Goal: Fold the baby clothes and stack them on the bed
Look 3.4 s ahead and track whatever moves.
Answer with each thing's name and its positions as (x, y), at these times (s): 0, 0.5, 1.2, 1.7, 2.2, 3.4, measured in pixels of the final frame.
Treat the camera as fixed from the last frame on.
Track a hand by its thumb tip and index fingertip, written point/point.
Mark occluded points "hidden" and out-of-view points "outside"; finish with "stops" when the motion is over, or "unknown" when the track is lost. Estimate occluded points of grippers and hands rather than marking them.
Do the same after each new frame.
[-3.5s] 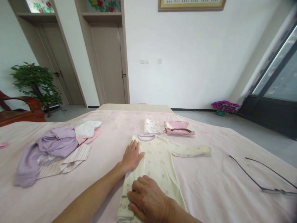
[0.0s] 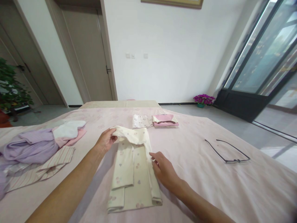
cream patterned baby shirt: (135, 166) (132, 167) (137, 164) (135, 157) (135, 157) (136, 160)
left hand: (117, 129)/(116, 128) (117, 131)/(118, 129) (136, 141)/(139, 140) (154, 170)/(156, 170) (147, 171)/(150, 171) (134, 146)/(137, 143)
right hand: (153, 164)/(148, 154) (140, 186)/(141, 163) (152, 128)/(150, 126) (147, 132)/(147, 132) (148, 133)/(148, 130) (148, 132)/(148, 130)

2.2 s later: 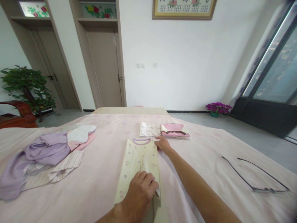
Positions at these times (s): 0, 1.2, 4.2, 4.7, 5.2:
cream patterned baby shirt: (141, 170) (142, 173) (138, 181) (140, 175) (137, 186)
left hand: (154, 189)/(157, 190) (141, 157)/(143, 154) (141, 219)/(155, 216) (146, 217)/(160, 210) (106, 201)/(117, 200)
right hand: (156, 144)/(155, 139) (156, 142)/(156, 139) (151, 161)/(146, 154) (128, 181)/(118, 191) (166, 196)/(159, 201)

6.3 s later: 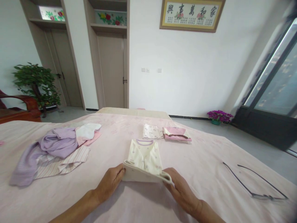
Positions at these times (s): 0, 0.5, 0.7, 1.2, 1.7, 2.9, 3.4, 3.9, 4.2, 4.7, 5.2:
cream patterned baby shirt: (145, 164) (145, 160) (144, 161) (145, 160) (145, 161) (144, 154) (143, 152) (145, 152) (144, 153) (145, 158) (143, 158)
left hand: (125, 169)/(127, 175) (128, 161)/(128, 155) (128, 162)/(127, 155) (130, 169)/(134, 160) (129, 168)/(134, 162) (129, 155)/(131, 153) (132, 147)/(129, 147) (132, 148)/(131, 146) (128, 152)/(131, 149) (127, 163)/(134, 158) (131, 169)/(138, 165)
right hand: (164, 179)/(162, 183) (162, 165)/(162, 156) (163, 166)/(164, 154) (163, 166)/(158, 163) (166, 179)/(159, 160) (161, 157)/(161, 161) (160, 152)/(159, 152) (157, 155)/(157, 153) (159, 154)/(159, 153) (163, 155)/(157, 153) unknown

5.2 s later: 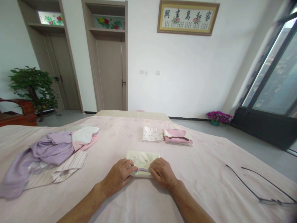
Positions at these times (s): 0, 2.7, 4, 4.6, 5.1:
cream patterned baby shirt: (143, 163) (177, 132) stops
white baby shirt with pink sleeves: (88, 143) (88, 143) (88, 143) (88, 143) (80, 143)
lavender baby garment: (47, 149) (47, 149) (47, 149) (47, 149) (26, 158)
white baby garment: (84, 134) (84, 134) (84, 134) (84, 134) (80, 124)
left hand: (130, 175)/(137, 171) (131, 164)/(134, 166) (107, 150)/(110, 145) (80, 142)/(76, 143) (74, 121)/(76, 118)

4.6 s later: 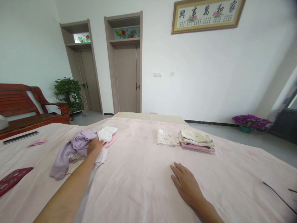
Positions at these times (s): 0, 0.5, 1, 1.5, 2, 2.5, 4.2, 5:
white baby shirt with pink sleeves: (110, 141) (105, 141) (134, 158) (129, 158) (126, 158) (170, 184) (168, 188) (166, 188)
lavender baby garment: (77, 146) (69, 150) (78, 158) (75, 163) (69, 163) hidden (89, 159) (89, 159)
white baby garment: (107, 134) (105, 125) (103, 137) stops
left hand: (104, 140)/(101, 141) (101, 122)/(102, 120) (127, 158)/(132, 156) (90, 164)/(102, 150) (87, 159)/(97, 147) unknown
right hand: (174, 176)/(171, 167) (174, 176)/(171, 167) (174, 176)/(171, 167) (165, 172)/(165, 172) (143, 155)/(146, 156) (179, 138)/(177, 133) (293, 134)/(278, 137) unknown

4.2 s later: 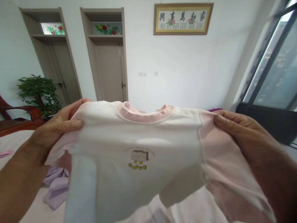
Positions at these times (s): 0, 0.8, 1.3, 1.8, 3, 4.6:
white baby shirt with pink sleeves: (139, 170) (149, 177) (150, 177) (150, 179) hidden (145, 183)
left hand: (85, 123)/(97, 107) (130, 146)/(130, 143) (146, 158)/(145, 149) (146, 158)/(146, 150) unknown

